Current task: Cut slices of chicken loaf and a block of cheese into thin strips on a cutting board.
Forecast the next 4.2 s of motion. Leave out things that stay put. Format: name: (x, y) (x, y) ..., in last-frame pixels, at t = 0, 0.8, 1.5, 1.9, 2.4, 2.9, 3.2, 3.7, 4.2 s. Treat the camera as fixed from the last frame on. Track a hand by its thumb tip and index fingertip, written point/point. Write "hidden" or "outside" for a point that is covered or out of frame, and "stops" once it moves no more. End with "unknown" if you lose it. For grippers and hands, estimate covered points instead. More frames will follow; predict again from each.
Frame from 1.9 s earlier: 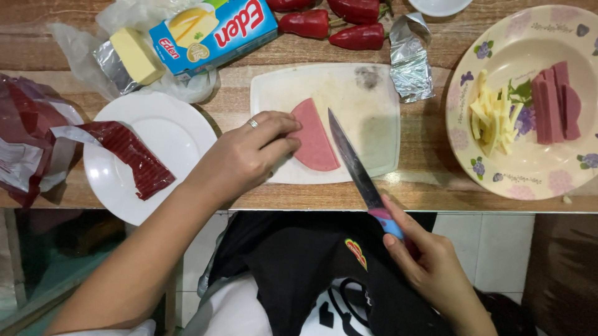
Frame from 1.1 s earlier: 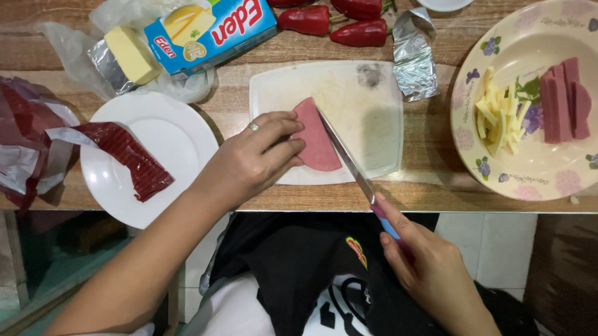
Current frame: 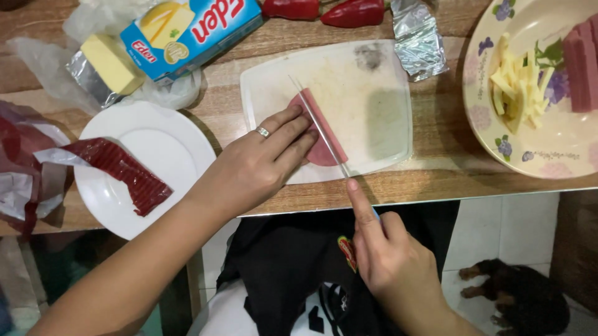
kitchen knife with blue and pink handle: (339, 162) (337, 163) (336, 162) (339, 158) (350, 152) (347, 159) (344, 159) (330, 163) (329, 164)
pink chicken loaf slice: (320, 133) (318, 133) (318, 133) (320, 131) (317, 139) (325, 146) (320, 150) (313, 137) (314, 135)
left hand: (300, 155)/(312, 128) (301, 156)/(311, 130) (297, 156)/(310, 129) (300, 154)/(313, 127) (308, 158)/(314, 128) (343, 164)/(332, 120) (335, 162)/(328, 116) (294, 154)/(303, 138) (295, 153)/(303, 138)
right hand: (363, 228)/(355, 183) (361, 226)/(353, 183) (360, 224)/(353, 181) (362, 218)/(352, 178) (367, 213)/(360, 172) (373, 219)/(356, 179) (368, 218)/(358, 180) (354, 225)/(347, 185) (352, 225)/(345, 185)

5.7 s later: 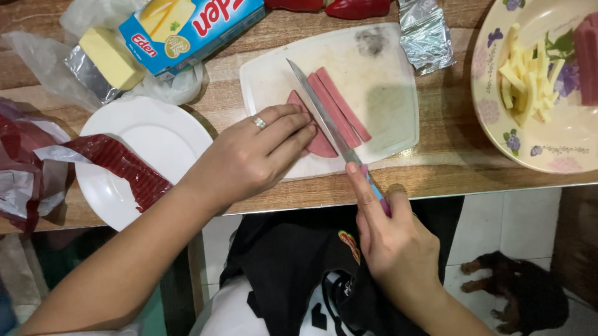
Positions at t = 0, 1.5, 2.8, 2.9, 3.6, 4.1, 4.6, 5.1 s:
kitchen knife with blue and pink handle: (343, 147) (329, 152) (335, 148) (333, 148) (323, 154) (322, 153) (325, 151) (330, 152)
pink chicken loaf slice: (321, 122) (318, 118) (329, 113) (329, 111) (321, 115) (321, 114) (321, 109) (323, 103)
left hand: (307, 144)/(312, 124) (288, 144)/(301, 132) (325, 146)/(318, 118) (329, 153)/(322, 118) (289, 142)/(295, 130) (290, 140)/(295, 131) (288, 138)/(292, 130) (311, 135)/(313, 109)
right hand: (366, 207)/(354, 166) (355, 212)/(345, 173) (361, 207)/(345, 169) (360, 208)/(344, 170) (349, 216)/(338, 176) (350, 216)/(339, 174) (356, 209)/(337, 169) (358, 205)/(340, 169)

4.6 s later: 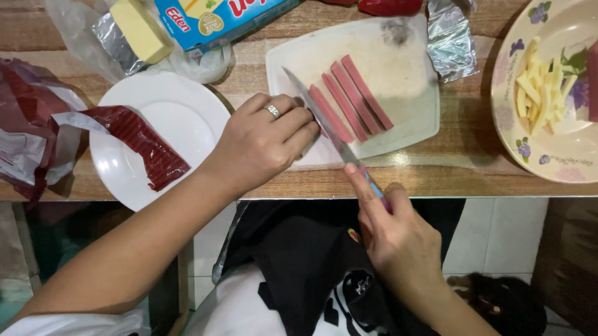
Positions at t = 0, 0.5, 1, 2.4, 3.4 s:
kitchen knife with blue and pink handle: (341, 147) (347, 148) (405, 166) (571, 181) (442, 124)
pink chicken loaf slice: (344, 105) (348, 99) (353, 108) outside outside
left hand: (308, 131)/(314, 123) (334, 129)/(338, 104) (307, 135)/(382, 53) (577, 73)/outside (567, 2)/outside
right hand: (366, 207)/(352, 166) (370, 203)/(357, 165) (403, 226)/(415, 183) (571, 221)/(575, 171) (448, 190)/(453, 153)

